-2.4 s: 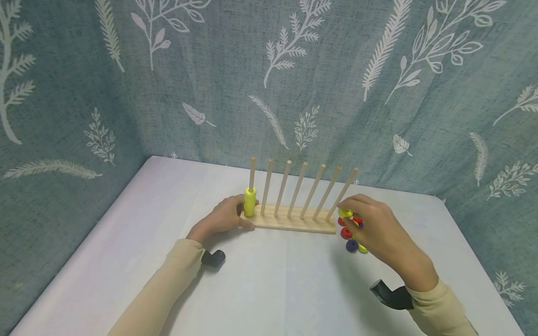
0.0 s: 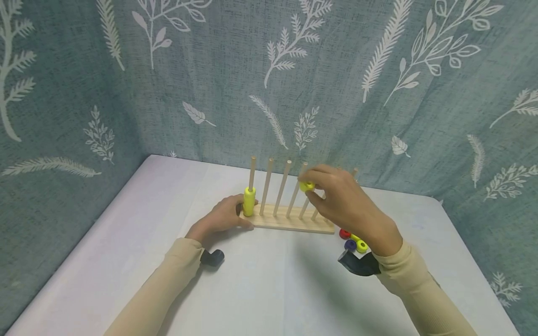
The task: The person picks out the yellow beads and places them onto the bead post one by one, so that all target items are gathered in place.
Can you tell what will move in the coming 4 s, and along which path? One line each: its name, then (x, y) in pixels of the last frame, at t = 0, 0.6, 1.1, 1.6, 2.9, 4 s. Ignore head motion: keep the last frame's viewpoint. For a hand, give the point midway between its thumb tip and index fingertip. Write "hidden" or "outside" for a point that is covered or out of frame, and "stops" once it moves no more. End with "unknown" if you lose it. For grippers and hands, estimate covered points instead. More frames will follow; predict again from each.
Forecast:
yellow bead: (307, 186) (296, 177) (285, 170) (276, 164) (255, 155) (251, 186)
right hand: (295, 190) (284, 181) (273, 172) (264, 166) (243, 157) (301, 150)

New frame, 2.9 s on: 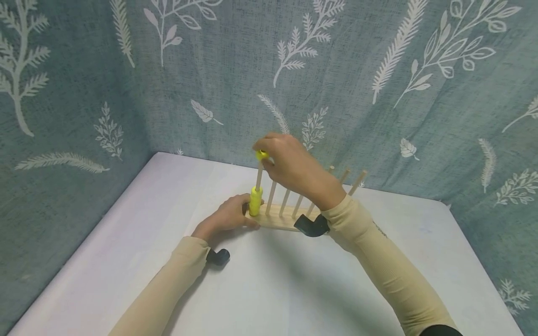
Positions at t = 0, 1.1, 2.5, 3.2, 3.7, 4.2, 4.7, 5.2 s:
yellow bead: (262, 155) (257, 185) stops
yellow bead: (370, 250) (370, 250) (370, 250) (371, 250) (373, 253) (376, 253) (379, 251) (381, 247)
right hand: (252, 156) (311, 151) (364, 244) (355, 251) (356, 253) (360, 254) (363, 250) (366, 246)

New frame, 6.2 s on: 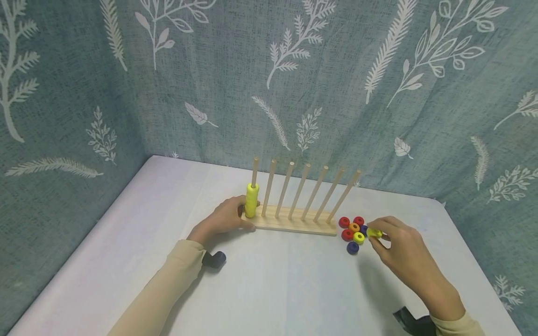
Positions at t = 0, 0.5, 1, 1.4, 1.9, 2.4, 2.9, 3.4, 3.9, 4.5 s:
yellow bead: (375, 233) (367, 228) (357, 218) (345, 204) (332, 193) (317, 181) (304, 175) (293, 171) (281, 164) (263, 158)
right hand: (361, 235) (355, 229) (344, 220) (333, 207) (319, 196) (305, 185) (291, 179) (279, 174) (268, 167) (250, 161)

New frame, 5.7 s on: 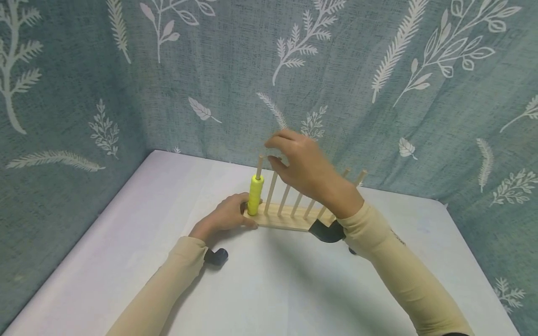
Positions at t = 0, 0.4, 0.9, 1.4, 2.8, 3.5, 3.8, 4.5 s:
yellow bead: (362, 238) (362, 238) (362, 238) (362, 238) (362, 236) (366, 240) (369, 240) (374, 233)
right hand: (261, 154) (298, 155) (357, 179) (376, 210) (351, 235) (352, 237) (355, 237) (359, 233)

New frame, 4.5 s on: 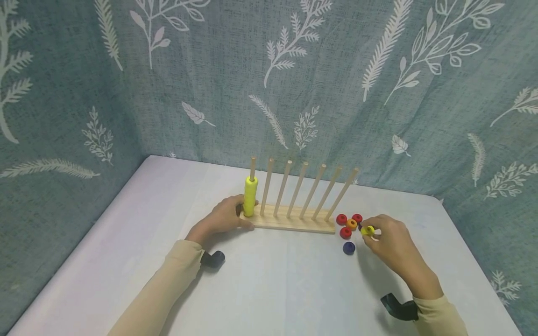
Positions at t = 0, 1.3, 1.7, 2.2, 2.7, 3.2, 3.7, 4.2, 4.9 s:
yellow bead: (367, 231) (367, 216) (360, 210) (347, 203) (337, 193) (321, 185) (312, 181) (303, 174) (281, 167)
right hand: (355, 231) (355, 218) (348, 213) (336, 206) (326, 197) (310, 188) (302, 183) (293, 177) (270, 168)

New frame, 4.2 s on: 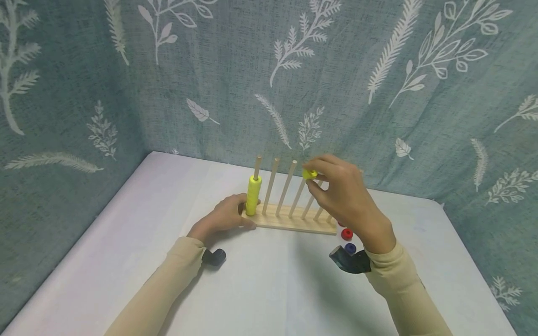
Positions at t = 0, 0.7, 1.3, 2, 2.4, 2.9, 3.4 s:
yellow bead: (309, 174) (287, 166) (268, 162) (255, 161) (253, 158) (250, 154) (260, 156)
right hand: (298, 177) (275, 167) (257, 163) (245, 160) (242, 157) (243, 153) (250, 155)

